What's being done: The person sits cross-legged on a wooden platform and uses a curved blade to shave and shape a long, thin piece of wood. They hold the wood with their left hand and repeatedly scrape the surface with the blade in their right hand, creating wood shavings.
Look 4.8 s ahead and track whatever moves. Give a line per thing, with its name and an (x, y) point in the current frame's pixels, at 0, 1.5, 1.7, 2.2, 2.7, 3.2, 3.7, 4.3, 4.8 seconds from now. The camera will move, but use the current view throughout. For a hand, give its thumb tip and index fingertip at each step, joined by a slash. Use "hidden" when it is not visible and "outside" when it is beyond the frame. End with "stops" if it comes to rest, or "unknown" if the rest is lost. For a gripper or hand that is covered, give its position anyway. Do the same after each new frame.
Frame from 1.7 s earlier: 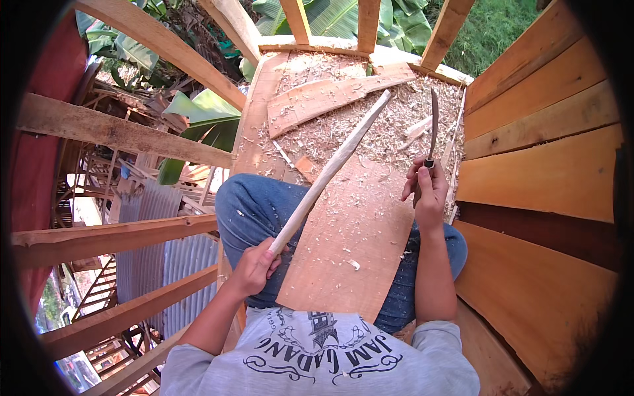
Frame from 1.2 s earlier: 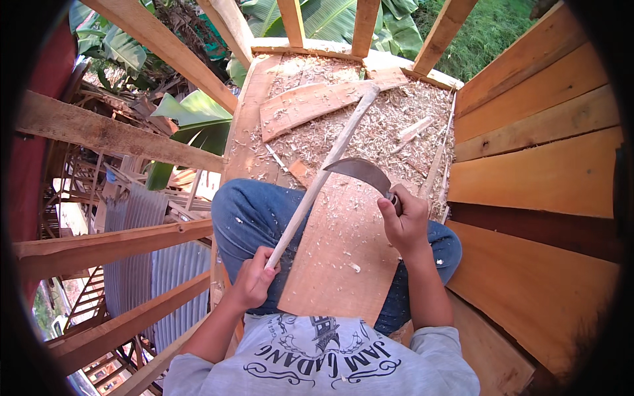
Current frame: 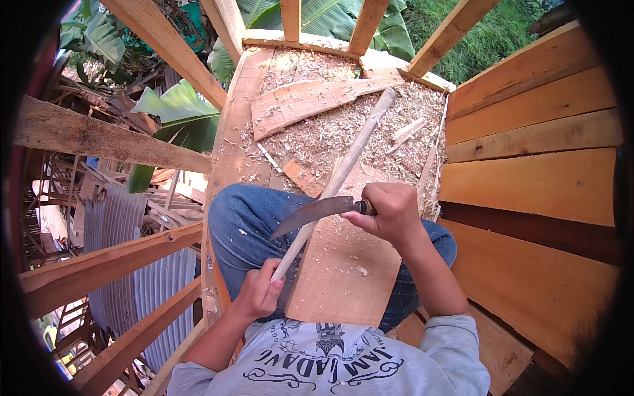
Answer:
long thin piece of wood: (334, 186) (327, 178) (322, 173) (317, 172) (314, 169) (316, 170) (321, 172) (292, 180) (295, 185)
curved sickle knife: (327, 207) (326, 190) (314, 185) (314, 187) (312, 172) (375, 99) (442, 152) (406, 222) (410, 223)
left hand: (283, 279)/(282, 266) (281, 274)/(281, 265) (282, 271)/(283, 264) (280, 268)/(282, 264) (279, 269)/(281, 264) (284, 268)/(285, 264) (276, 267)/(281, 266) (269, 261)/(278, 258) (272, 258)/(280, 259)
right hand: (354, 190)/(383, 193) (340, 191)/(370, 185) (346, 166)/(361, 178) (345, 164)/(364, 175) (330, 177)/(355, 178) (376, 124)/(379, 151) (438, 172)/(432, 199) (406, 255)/(410, 252) (406, 252)/(414, 253)

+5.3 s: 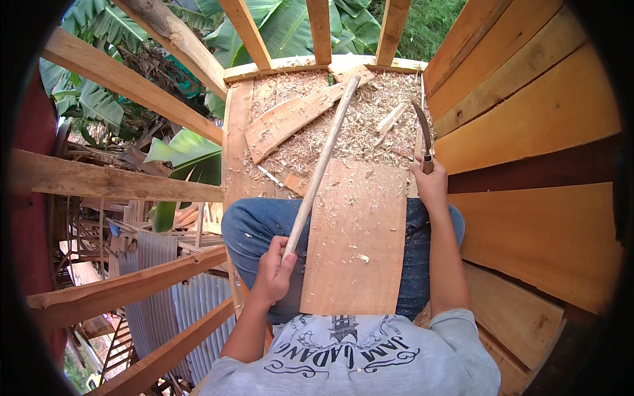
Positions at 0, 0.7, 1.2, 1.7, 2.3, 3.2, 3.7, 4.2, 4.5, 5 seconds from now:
long thin piece of wood: (319, 172) (298, 190) (308, 181) (334, 171) (351, 176) (350, 175) (348, 177) (340, 178) (333, 176) (318, 178)
curved sickle knife: (425, 132) (409, 139) (412, 144) (350, 178) (380, 140) (397, 86) (354, 152) (335, 197) (370, 116) (334, 156)
left hand: (290, 250)/(291, 247) (289, 246)/(291, 242) (298, 258)/(288, 245) (309, 265)/(293, 254) (316, 267)/(297, 259) (315, 273)/(296, 263) (312, 273)/(292, 263) (309, 270)/(291, 261) (306, 270)/(291, 261) (303, 270)/(286, 260)
right hand: (410, 160)/(414, 157) (393, 171)/(397, 173) (402, 166)/(411, 184) (362, 190)/(400, 193) (384, 151)/(427, 161) (397, 110)/(425, 131) (363, 159)/(403, 162) (350, 194)/(390, 182) (364, 159)/(401, 162) (351, 149)/(383, 154)

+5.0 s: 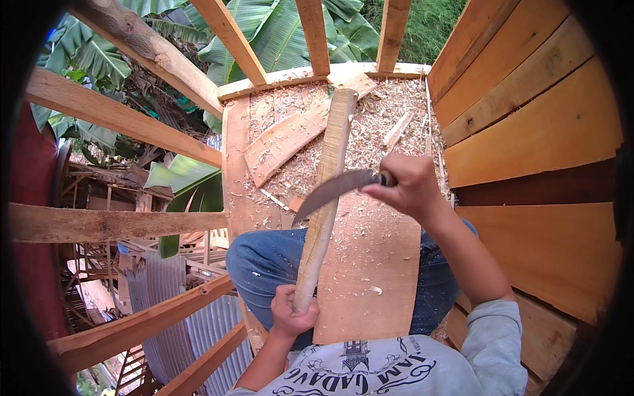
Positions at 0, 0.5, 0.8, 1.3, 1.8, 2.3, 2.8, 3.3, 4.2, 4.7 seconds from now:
long thin piece of wood: (325, 201) (316, 197) (315, 193) (310, 191) (323, 194) (308, 196) (324, 217) (328, 212) (336, 212) (338, 215)
curved sickle knife: (342, 184) (334, 188) (361, 102) (358, 95) (385, 49) (409, 125) (402, 135) (376, 169) (367, 181) (371, 186)
right hand: (360, 177)/(395, 177) (359, 149)/(396, 156) (362, 150)/(397, 151) (362, 122)/(389, 136) (374, 89)/(387, 117) (407, 142)/(407, 161) (401, 151)/(406, 164) (382, 180)/(400, 184) (380, 186)/(401, 189) (379, 197)/(397, 195)

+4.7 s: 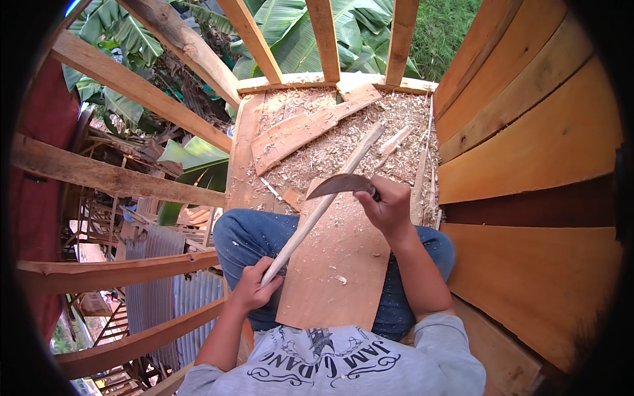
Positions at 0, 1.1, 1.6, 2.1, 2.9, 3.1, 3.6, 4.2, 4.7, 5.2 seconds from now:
long thin piece of wood: (320, 209) (326, 205) (324, 207) (328, 208) (331, 209) (325, 205) (330, 206) (333, 212) (338, 212) (331, 211)
curved sickle knife: (347, 183) (377, 148) (317, 220) (374, 158) (374, 167) (377, 149) (377, 142) (373, 146) (388, 138) (378, 149)
right hand: (350, 193)/(373, 196) (376, 158)/(385, 176) (328, 219)/(353, 207) (360, 178)/(375, 184) (374, 174)/(386, 188) (376, 165)/(390, 181) (378, 154)/(393, 172) (361, 168)/(373, 181) (375, 168)/(381, 175) (368, 166)/(382, 175)

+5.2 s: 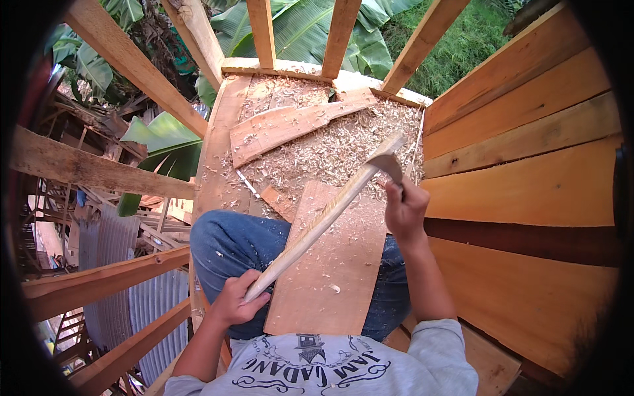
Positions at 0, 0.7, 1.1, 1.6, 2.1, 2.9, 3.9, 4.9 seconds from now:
curved sickle knife: (390, 166) (394, 161) (387, 154) (321, 214) (391, 154) (350, 178) (457, 146) (369, 181)
right hand: (378, 183)/(388, 192) (383, 181)/(384, 185) (388, 212)/(391, 206) (340, 251)/(346, 241) (390, 201)/(379, 205) (363, 219)/(356, 221) (446, 174)/(429, 182) (365, 206)/(371, 217)

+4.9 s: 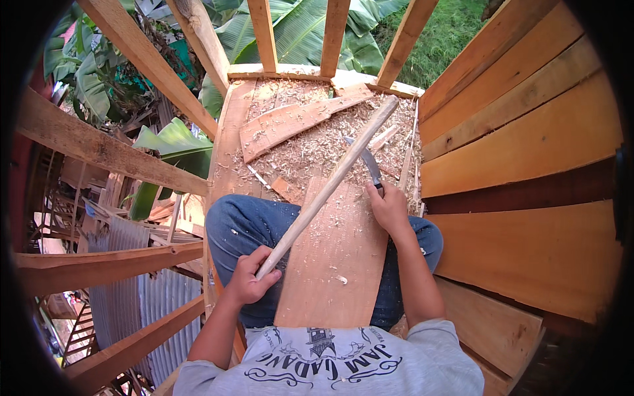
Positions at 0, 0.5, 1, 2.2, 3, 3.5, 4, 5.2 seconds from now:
long thin piece of wood: (325, 194) (319, 220) (323, 211) (316, 203) (310, 204) (308, 201) (299, 199) (308, 206)
curved sickle knife: (369, 161) (396, 185) (348, 234) (307, 237) (359, 209) (371, 181) (299, 242) (358, 183)
left hand: (277, 274)/(276, 260) (275, 287)/(261, 279) (277, 280)/(267, 273) (269, 278)/(265, 276) (266, 276)/(261, 278) (271, 277)/(262, 275) (272, 273)/(262, 270) (277, 276)/(266, 273)
right hand: (368, 185)/(375, 196) (390, 204)/(386, 213) (344, 242)/(371, 250) (311, 242)/(348, 243) (356, 218)/(385, 227) (356, 203)/(382, 221) (305, 251)/(338, 250) (352, 202)/(374, 215)

